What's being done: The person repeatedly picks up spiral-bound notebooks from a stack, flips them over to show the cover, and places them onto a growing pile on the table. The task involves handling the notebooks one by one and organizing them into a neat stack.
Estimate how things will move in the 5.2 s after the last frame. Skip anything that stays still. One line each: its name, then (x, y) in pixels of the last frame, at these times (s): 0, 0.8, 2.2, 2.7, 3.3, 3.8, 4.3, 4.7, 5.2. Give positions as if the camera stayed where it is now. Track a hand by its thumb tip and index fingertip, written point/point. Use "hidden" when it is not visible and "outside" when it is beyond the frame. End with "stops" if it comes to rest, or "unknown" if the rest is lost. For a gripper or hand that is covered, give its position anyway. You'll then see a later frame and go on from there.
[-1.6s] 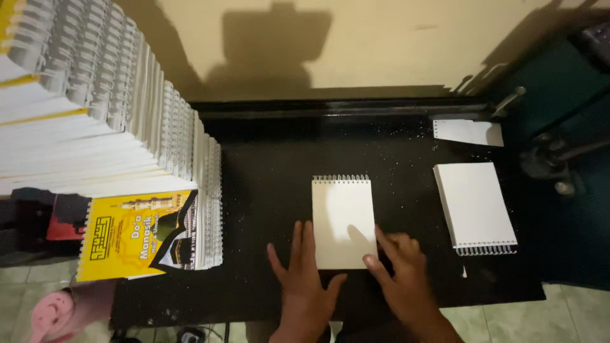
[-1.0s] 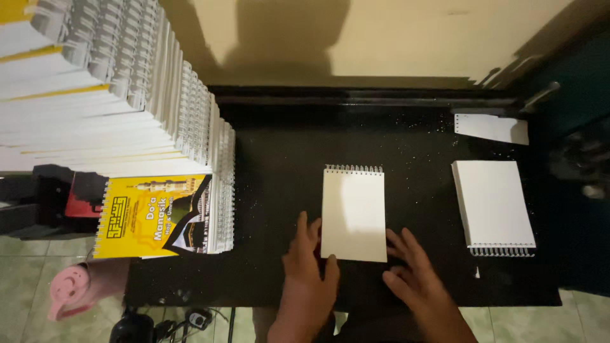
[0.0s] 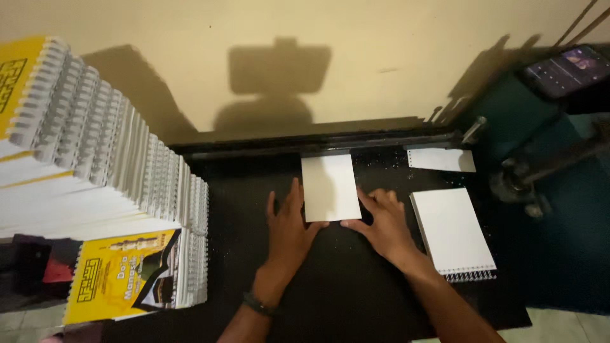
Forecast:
spiral notebook with yellow cover: (330, 187) (332, 186) (332, 185) (332, 183) (337, 208) (346, 229) (348, 229) (347, 229) (354, 200)
left hand: (327, 222)/(297, 179) (334, 219)/(300, 175) (333, 218)/(298, 178) (332, 219)/(300, 179) (316, 209)/(294, 187) (318, 227)/(318, 214) (328, 230)/(327, 221) (326, 230)/(328, 220) (348, 246)/(344, 205)
right hand: (343, 223)/(357, 189) (345, 222)/(357, 187) (344, 219)/(356, 186) (345, 218)/(355, 183) (362, 195)/(366, 189) (359, 222)/(363, 204) (358, 231)/(361, 219) (359, 232)/(361, 217) (367, 207)/(358, 209)

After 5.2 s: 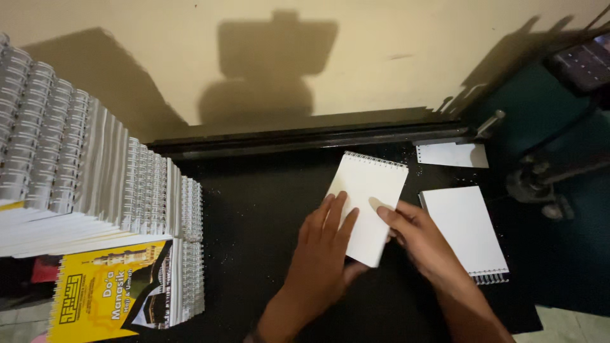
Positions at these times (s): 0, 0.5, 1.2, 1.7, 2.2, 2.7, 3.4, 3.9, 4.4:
spiral notebook with yellow cover: (365, 207) (355, 209) (328, 209) (331, 214) (330, 215) (339, 212) (354, 228) (290, 342) (154, 272)
left hand: (358, 258)/(355, 213) (351, 255)/(343, 216) (300, 223)/(297, 199) (318, 227)/(296, 200) (311, 225)/(281, 193) (311, 222)/(305, 209) (300, 252)/(312, 228) outside/(247, 318) outside
right hand: (379, 214)/(368, 215) (339, 257)/(372, 177) (440, 194)/(463, 173) (379, 214)/(381, 190) (375, 218)/(370, 203) (378, 211)/(376, 197) (380, 227)/(387, 186) (341, 314)/(321, 274) (198, 291)/(191, 268)

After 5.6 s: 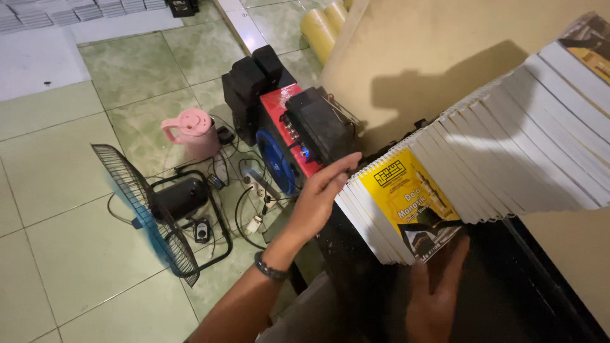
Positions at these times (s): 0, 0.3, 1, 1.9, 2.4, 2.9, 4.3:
spiral notebook with yellow cover: (410, 202) (421, 203) (419, 210) stops
left hand: (348, 174)/(362, 158) (368, 169)/(381, 163) outside outside outside outside outside
right hand: (418, 263)/(464, 238) (426, 252)/(463, 224) outside outside outside outside outside

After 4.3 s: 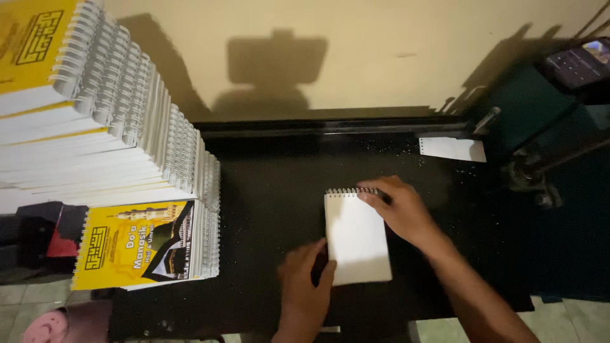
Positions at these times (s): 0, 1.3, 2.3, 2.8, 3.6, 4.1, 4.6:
white spiral notebook: (357, 236) (350, 233) (348, 170) (349, 180) (368, 219) stops
left hand: (330, 259)/(323, 237) (341, 279)/(320, 240) (339, 205)/(317, 166) (341, 205)/(312, 174) (351, 215)/(348, 200) (352, 217)/(346, 211) (356, 219)/(360, 205)
right hand: (363, 196)/(359, 184) (371, 283)/(380, 244) (366, 207)/(373, 176) (376, 202)/(381, 193) (393, 228)/(394, 207) (394, 233)/(403, 210) (391, 235)/(399, 210)

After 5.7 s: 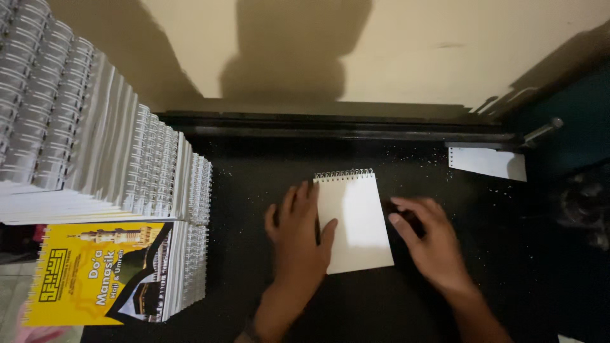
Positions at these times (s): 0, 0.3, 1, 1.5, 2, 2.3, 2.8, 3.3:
white spiral notebook: (353, 221) (354, 221) (358, 220) (356, 220) (360, 185) stops
left hand: (333, 222)/(318, 187) (340, 219)/(328, 189) (348, 210)/(336, 177) (364, 253)/(325, 197) (355, 227)/(323, 172) (355, 226)/(322, 175) (358, 223)/(329, 171) (354, 222)/(329, 175)
right hand: (395, 219)/(393, 202) (379, 227)/(378, 203) (363, 227)/(370, 184) (377, 251)/(392, 202) (374, 228)/(391, 186) stops

